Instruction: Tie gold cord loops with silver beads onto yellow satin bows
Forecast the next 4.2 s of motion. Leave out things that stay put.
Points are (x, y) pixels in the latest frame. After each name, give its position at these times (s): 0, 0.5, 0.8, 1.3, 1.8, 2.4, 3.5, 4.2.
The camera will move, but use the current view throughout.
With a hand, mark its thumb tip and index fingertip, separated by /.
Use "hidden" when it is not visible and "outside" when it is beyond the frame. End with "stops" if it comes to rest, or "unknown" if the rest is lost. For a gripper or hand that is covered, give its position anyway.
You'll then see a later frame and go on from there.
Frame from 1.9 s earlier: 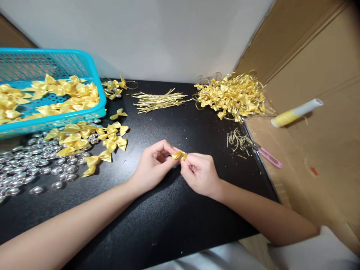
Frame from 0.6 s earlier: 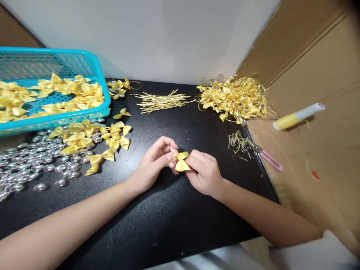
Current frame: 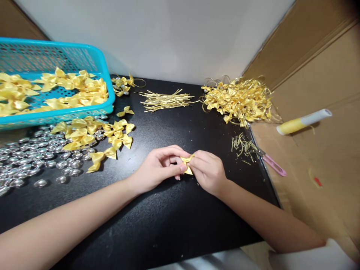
yellow satin bow: (187, 164) (185, 162) (185, 162) (185, 163) (186, 162) (186, 159) (174, 146) (174, 146)
gold cord piece: (192, 156) (197, 162) (199, 159) (201, 154) (204, 148) (218, 139) (199, 149) (184, 167)
left hand: (188, 168)/(190, 160) (188, 168)/(193, 156) (189, 171)/(194, 159) (190, 167)/(194, 157) (188, 170)/(195, 158) (188, 164)/(193, 154) (198, 171)/(199, 178) (179, 168)/(197, 169)
right hand: (188, 162)/(187, 171) (187, 160)/(184, 159) (185, 162)/(185, 166) (186, 161)/(186, 160) (219, 136)/(219, 140) (239, 127)/(242, 127) (197, 138)/(200, 141) (197, 164)/(190, 154)

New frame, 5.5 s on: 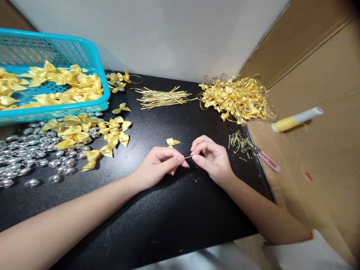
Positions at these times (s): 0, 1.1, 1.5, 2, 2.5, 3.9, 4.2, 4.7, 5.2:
gold cord piece: (188, 157) (189, 159) (186, 158) (184, 157) (183, 153) (188, 156) (185, 151) (189, 152) (187, 147)
left hand: (188, 159)/(185, 169) (190, 164)/(193, 166) (188, 163)/(188, 168) (182, 156)/(180, 165) (179, 156)/(181, 165) (184, 150)/(181, 165) (181, 149)/(180, 160) (184, 152)/(180, 166) (179, 146)/(183, 154)
right hand: (192, 157)/(194, 159) (192, 158)/(194, 163) (185, 163)/(189, 161) (185, 162)/(190, 164) (189, 156)/(187, 161) (195, 154)/(200, 150) (198, 150)/(198, 147) (194, 150)/(197, 153) (196, 150)/(199, 155)

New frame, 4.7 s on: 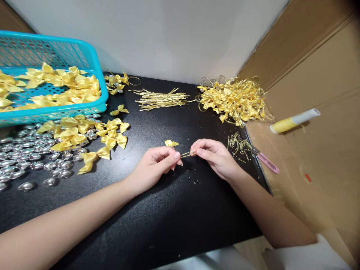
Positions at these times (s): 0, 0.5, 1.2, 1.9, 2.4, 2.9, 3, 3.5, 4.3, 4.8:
gold cord piece: (187, 154) (186, 149) (187, 151) (178, 143) (186, 149) (181, 164) (182, 161) (186, 166) (182, 153) (185, 157)
left hand: (183, 154)/(178, 168) (177, 148)/(182, 156) (186, 164)/(186, 170) (173, 152)/(177, 157) (178, 155)/(181, 162) (180, 166)/(180, 175) (178, 164)/(178, 174) (185, 184)/(189, 187) (182, 152)/(178, 154) (185, 161)/(183, 160)
right hand: (193, 152)/(195, 155) (194, 151)/(197, 157) (194, 153)/(194, 156) (180, 169)/(175, 149) (189, 156)/(192, 141) (185, 164)/(179, 164) (186, 161)/(184, 165) (190, 159)/(191, 163) (181, 157)/(181, 161) (188, 160)/(187, 164)

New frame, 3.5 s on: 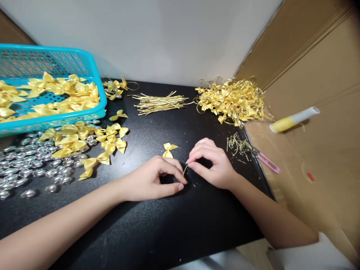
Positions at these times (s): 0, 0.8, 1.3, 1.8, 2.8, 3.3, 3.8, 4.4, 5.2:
gold cord piece: (185, 169) (180, 156) (184, 160) (183, 163) (181, 161) (181, 164) (180, 160) (182, 161) (182, 174)
left hand: (184, 187)/(189, 190) (180, 155)/(177, 157) (183, 164)/(182, 162) (183, 167)/(184, 166) (181, 163)/(180, 171) (181, 163)/(179, 172) (180, 160)/(179, 169) (181, 165)/(181, 173) (181, 174)/(177, 183)
right hand: (189, 162)/(189, 166) (180, 160)/(180, 164) (187, 163)/(186, 167) (187, 161)/(186, 165) (181, 166)/(185, 167) (186, 162)/(187, 168) (188, 160)/(180, 162) (188, 159)/(182, 165) (182, 172)/(186, 174)

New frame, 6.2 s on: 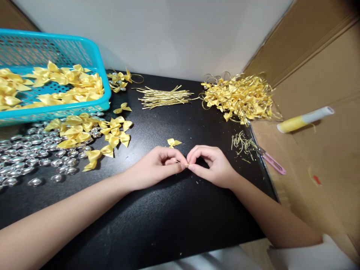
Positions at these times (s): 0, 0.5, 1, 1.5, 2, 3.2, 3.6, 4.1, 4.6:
left hand: (188, 166)/(185, 171) (189, 168)/(186, 171) (187, 163)/(184, 167) (184, 168)/(183, 161) (187, 165)/(183, 168) (187, 169)/(187, 168) (185, 164)/(182, 170) stops

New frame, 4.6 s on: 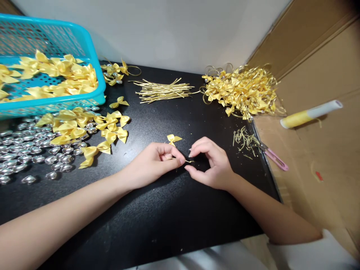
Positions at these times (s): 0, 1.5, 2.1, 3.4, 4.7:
pink thread snips: (273, 156) (273, 156) (273, 156) (273, 156) (205, 168)
left hand: (186, 161)/(182, 167) (185, 162)/(181, 166) (187, 165)/(182, 167) (188, 164)/(185, 171) (191, 163)/(187, 172)
right hand: (188, 165)/(192, 161) (194, 158)/(193, 159) (196, 155)/(200, 155) (198, 152)/(199, 149) (204, 171)/(202, 168)

